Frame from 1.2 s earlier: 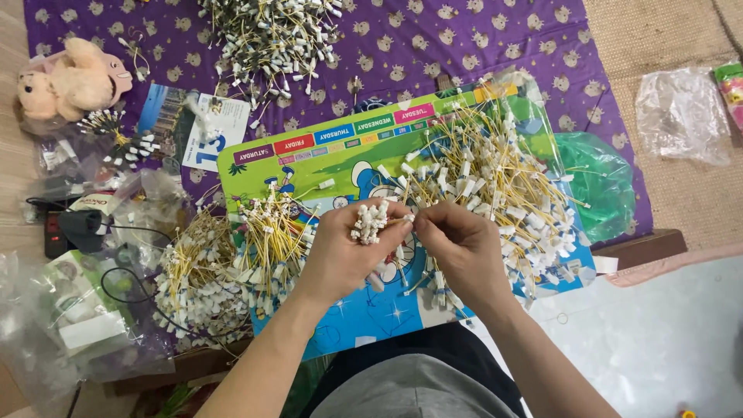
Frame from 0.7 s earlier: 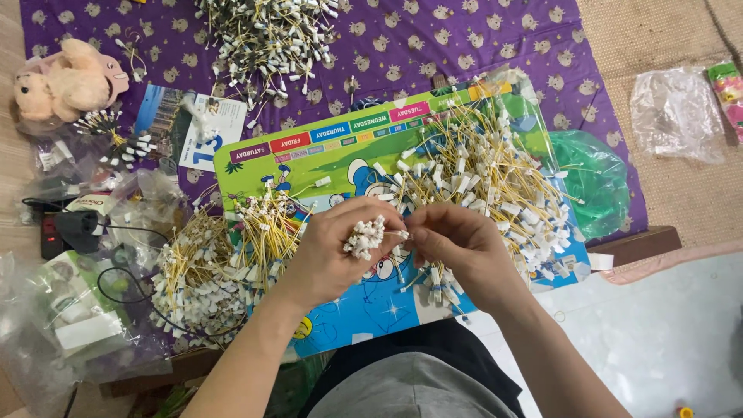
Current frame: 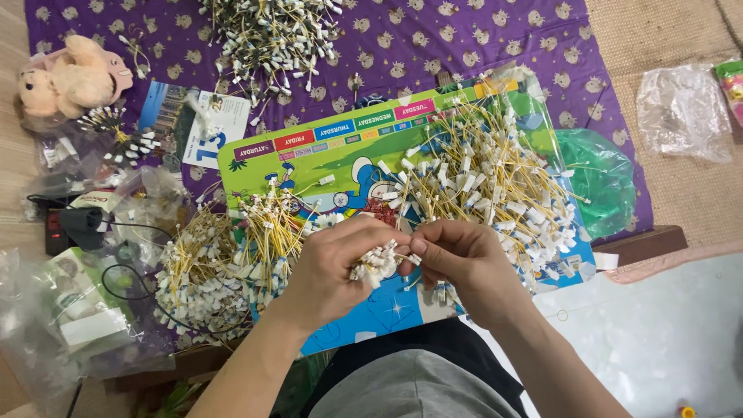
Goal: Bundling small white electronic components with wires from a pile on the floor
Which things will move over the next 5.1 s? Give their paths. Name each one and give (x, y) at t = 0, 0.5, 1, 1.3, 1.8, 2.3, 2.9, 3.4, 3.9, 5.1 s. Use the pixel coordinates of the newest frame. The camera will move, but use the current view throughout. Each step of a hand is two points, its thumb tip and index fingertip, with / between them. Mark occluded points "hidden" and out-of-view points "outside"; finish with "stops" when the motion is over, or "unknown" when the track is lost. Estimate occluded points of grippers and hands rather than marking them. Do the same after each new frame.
bundle of yellow wires with white connectors: (373, 264) (370, 239) (278, 196) (310, 178) (345, 193) (355, 194) (368, 208) (366, 238) (358, 240) (356, 248)
single yellow wire with white connectors: (409, 258) (401, 245) hidden hidden hidden hidden hidden hidden hidden hidden
single yellow wire with white connectors: hidden hidden hidden hidden (410, 161) (429, 208) (401, 213) (393, 236) (396, 250) (396, 232)
left hand: (367, 256)/(412, 241) (394, 263)/(407, 237) (310, 181)/(326, 194) (346, 183)/(335, 192) (353, 203)/(354, 200) (365, 205)/(359, 200) (392, 216)/(386, 204) (385, 245)/(382, 227) (386, 242)/(389, 232) (375, 244)/(392, 239)
right hand: (408, 245)/(401, 251) (401, 253)/(396, 260) (450, 199)/(449, 197) (424, 198)/(433, 194) (422, 164)/(412, 157) (440, 210)/(432, 205) (401, 215)/(393, 212) (397, 233)/(390, 236) (399, 240)/(389, 234) (400, 239)/(394, 249)

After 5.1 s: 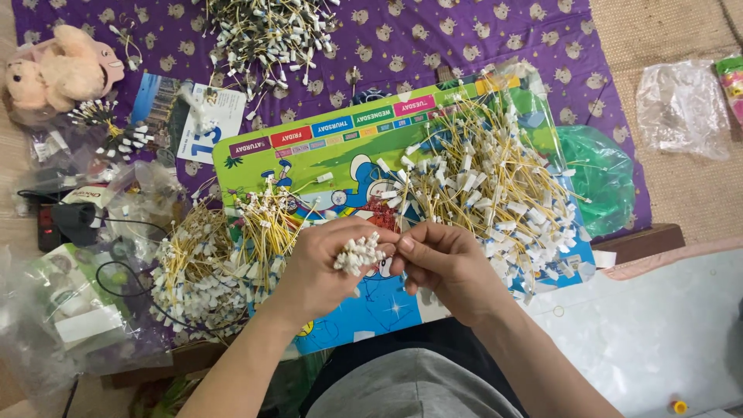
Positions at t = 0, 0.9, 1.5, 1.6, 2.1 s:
bundle of yellow wires with white connectors: (358, 253) (368, 238) (327, 185) (339, 189) (368, 190)
single yellow wire with white connectors: hidden hidden (495, 142) (517, 132) (500, 191)
left hand: (376, 248)/(395, 243) (394, 258)/(386, 253) (341, 198)/(341, 198) (346, 198)/(353, 203) (370, 194)/(376, 195)
right hand: (402, 242)/(395, 252) (402, 240)/(401, 249) (494, 144)/(493, 131) (514, 134)/(513, 123) (516, 193)/(509, 178)

